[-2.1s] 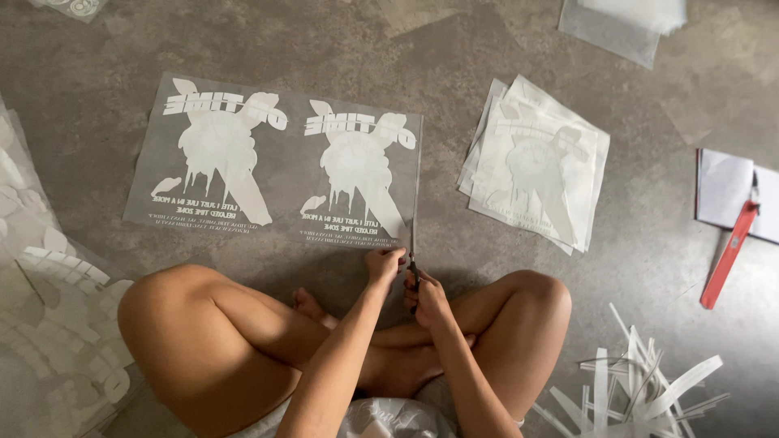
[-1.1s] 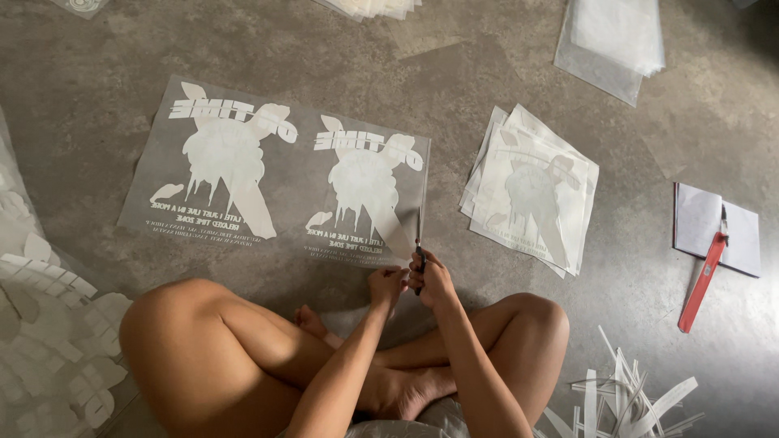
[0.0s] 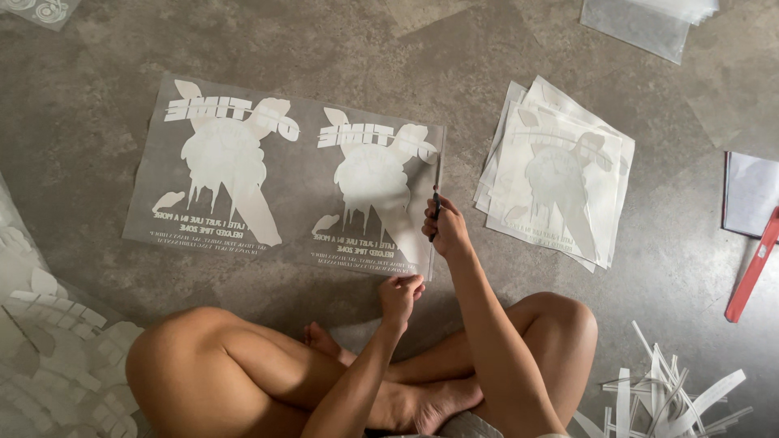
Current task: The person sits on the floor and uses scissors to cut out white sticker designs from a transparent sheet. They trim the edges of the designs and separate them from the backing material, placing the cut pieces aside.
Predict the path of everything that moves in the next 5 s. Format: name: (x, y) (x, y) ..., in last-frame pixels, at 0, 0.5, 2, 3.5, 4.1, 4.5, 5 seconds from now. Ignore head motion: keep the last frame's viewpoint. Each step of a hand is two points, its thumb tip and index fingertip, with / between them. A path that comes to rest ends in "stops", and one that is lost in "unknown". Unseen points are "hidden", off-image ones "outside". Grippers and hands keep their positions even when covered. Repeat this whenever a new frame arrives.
black-handled scissors: (436, 196) (446, 156) outside (394, 322) (375, 298) stops
transparent sheet with larger white design: (222, 164) (226, 158) (324, 192) (257, 198) (263, 194) stops
transparent sheet with smaller white design: (372, 186) (375, 188) (468, 180) (397, 173) (403, 174) stops
left hand: (422, 277)/(417, 279) (422, 280)/(416, 281) (410, 260)/(393, 227) (360, 250)/(336, 227) (356, 249)/(352, 251) (359, 254)/(360, 266) (358, 256)/(362, 266)
right hand: (427, 206)/(431, 198) (441, 164)/(442, 158) outside (393, 329)/(387, 325) (374, 306)/(368, 299) stops

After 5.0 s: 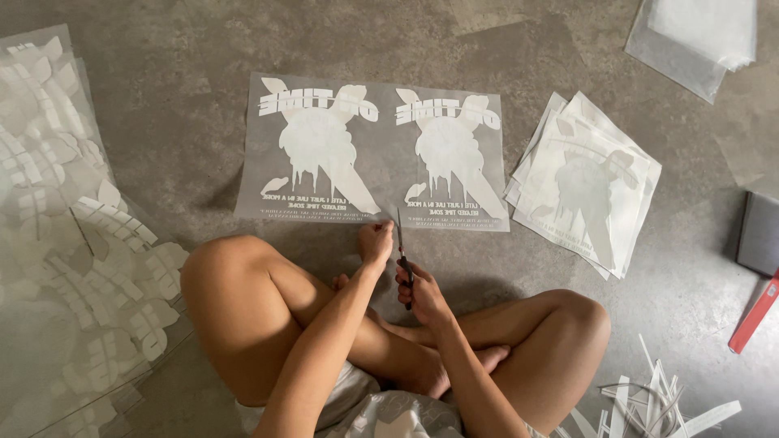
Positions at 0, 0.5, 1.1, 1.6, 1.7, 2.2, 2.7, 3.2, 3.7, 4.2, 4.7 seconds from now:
black-handled scissors: (403, 260) (401, 258) (401, 244) (397, 202) (395, 194) (392, 149) (392, 103) (452, 194) (460, 211) (453, 258) (437, 271)
transparent sheet with larger white design: (314, 148) (317, 149) (314, 155) (312, 149) (312, 148) (317, 150) (316, 149) (278, 128) stops
transparent sheet with smaller white design: (447, 157) (448, 158) (444, 157) (445, 153) (445, 152) (446, 148) (451, 148) (454, 156) (419, 167) (368, 172) (375, 176)
left hand: (390, 225)/(392, 235) (394, 226)/(396, 234) (391, 228)/(393, 236) (393, 228)/(395, 237) (394, 228)/(396, 235) (397, 229)/(399, 240) (391, 224)/(392, 236) (413, 210)/(387, 204) (410, 207)/(403, 213) (383, 214)/(378, 223) (411, 233)/(414, 238)
right hand: (399, 269)/(397, 264) (397, 267)/(394, 263) (397, 251)/(396, 244) (393, 211)/(395, 208) (393, 203)/(395, 201) (388, 154)/(391, 153) (394, 115)/(387, 108) (442, 212)/(462, 194) (448, 235)/(464, 214) (452, 260)/(441, 261) (437, 275)/(427, 275)

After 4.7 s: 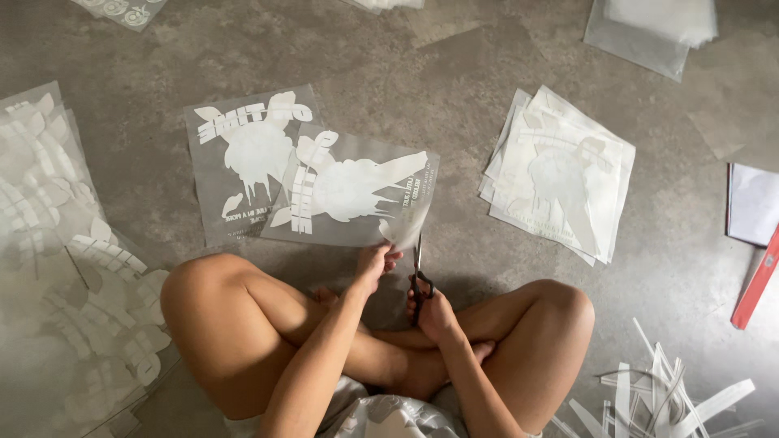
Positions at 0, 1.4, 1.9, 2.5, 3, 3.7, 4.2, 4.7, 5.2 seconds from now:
black-handled scissors: (417, 275) (398, 277) (396, 278) (397, 278) (397, 265) (396, 252) (397, 243) (396, 228) (393, 210)
transparent sheet with smaller white design: (351, 190) (321, 194) stops
right hand: (417, 278)/(409, 280) (395, 290)/(393, 282) (393, 291)/(391, 283) (394, 292)/(391, 284) (396, 278)/(392, 275) (393, 263)/(395, 256) (393, 253)/(396, 247) (393, 237)/(395, 232) (390, 218)/(392, 214)

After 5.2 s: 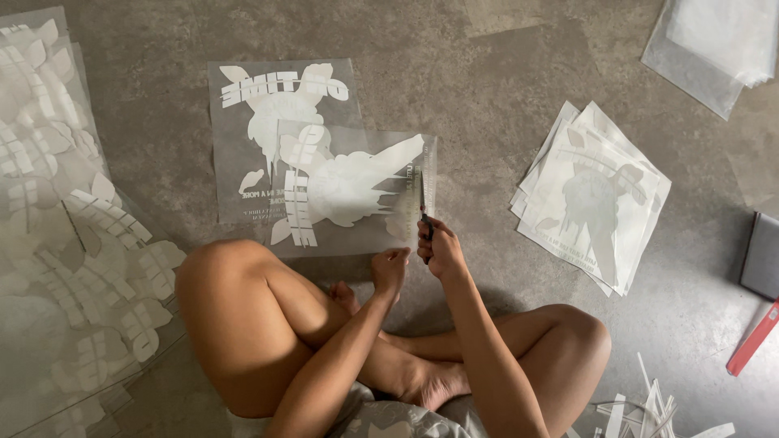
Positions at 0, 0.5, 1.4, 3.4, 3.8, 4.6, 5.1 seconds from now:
black-handled scissors: (424, 217) (422, 200) (423, 183) outside (645, 300) (639, 290) (626, 272)
transparent sheet with smaller white design: (351, 189) (353, 188) (353, 188) (383, 157) (609, 151) (585, 221) (589, 197)
left hand: (410, 251)/(412, 258) (409, 252)/(411, 262) (410, 252)/(411, 262) (412, 195)/(367, 182) (652, 207)/(653, 150) (550, 209)/(543, 172) (528, 202)/(530, 181)
right hand: (419, 224)/(421, 220) (415, 208)/(420, 203) (416, 187)/(422, 184) outside (626, 305)/(649, 301) (627, 282)/(632, 289) (606, 271)/(618, 277)

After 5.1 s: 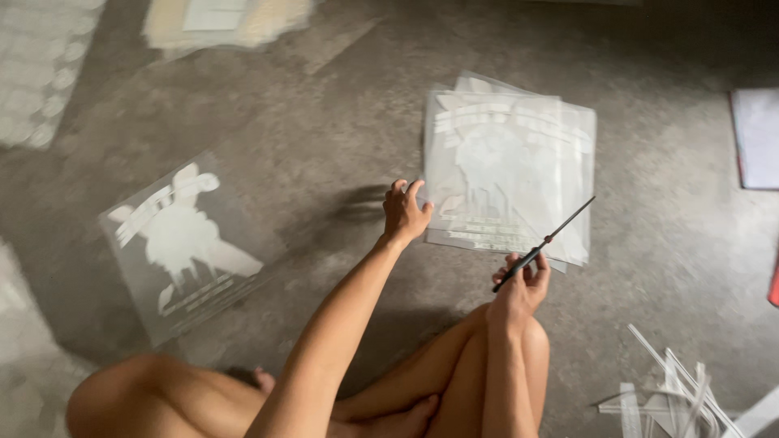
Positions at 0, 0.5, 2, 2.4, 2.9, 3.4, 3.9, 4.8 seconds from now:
black-handled scissors: (540, 247) (499, 241) (334, 341) (339, 331) (331, 334) (329, 334) (333, 332) (342, 326)
transparent sheet with larger white design: (185, 245) (188, 247) (251, 249) (259, 241) (261, 241) (250, 239) (265, 237) (267, 236)
left hand: (427, 206)/(420, 184) (221, 288)/(203, 291) (298, 296)/(290, 289) (327, 284)/(334, 287) (331, 285)/(334, 291) (319, 283)/(327, 287) (332, 284)/(334, 290) (335, 277)/(339, 284)
right hand: (516, 255)/(536, 255) (481, 260)/(499, 250) (334, 345)/(337, 349) (337, 341)/(340, 342) (332, 347)/(328, 344) (329, 346)/(327, 344) (333, 343)/(332, 337) (340, 337)/(341, 328)

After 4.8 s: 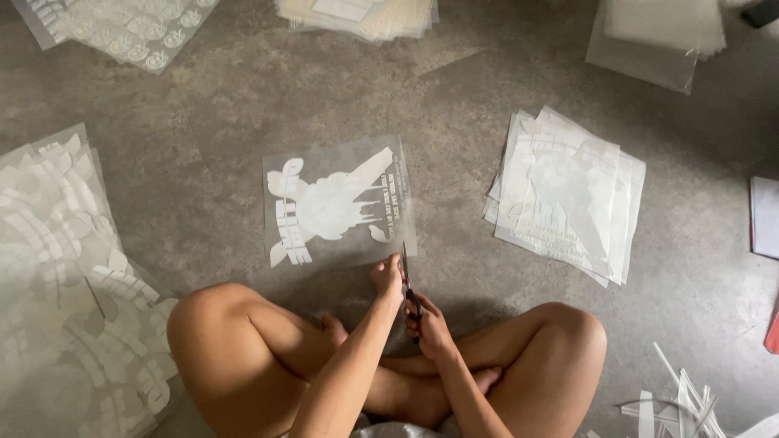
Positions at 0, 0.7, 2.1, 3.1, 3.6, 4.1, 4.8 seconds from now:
black-handled scissors: (409, 292) (406, 291) (404, 284) (404, 254) (404, 250) (406, 242) (403, 224)
transparent sheet with larger white design: (336, 203) (333, 203) (332, 205) (336, 225) stops
left hand: (398, 252)/(398, 260) (399, 257)/(400, 264) (397, 261)/(396, 269) (400, 292)/(399, 296) (378, 280)/(347, 245) stops
right hand: (408, 300)/(405, 295) (406, 300)/(403, 296) (400, 291)/(399, 290) (397, 264)/(399, 261) (399, 261)/(400, 256) (400, 252)/(401, 246) (398, 233)/(399, 229)

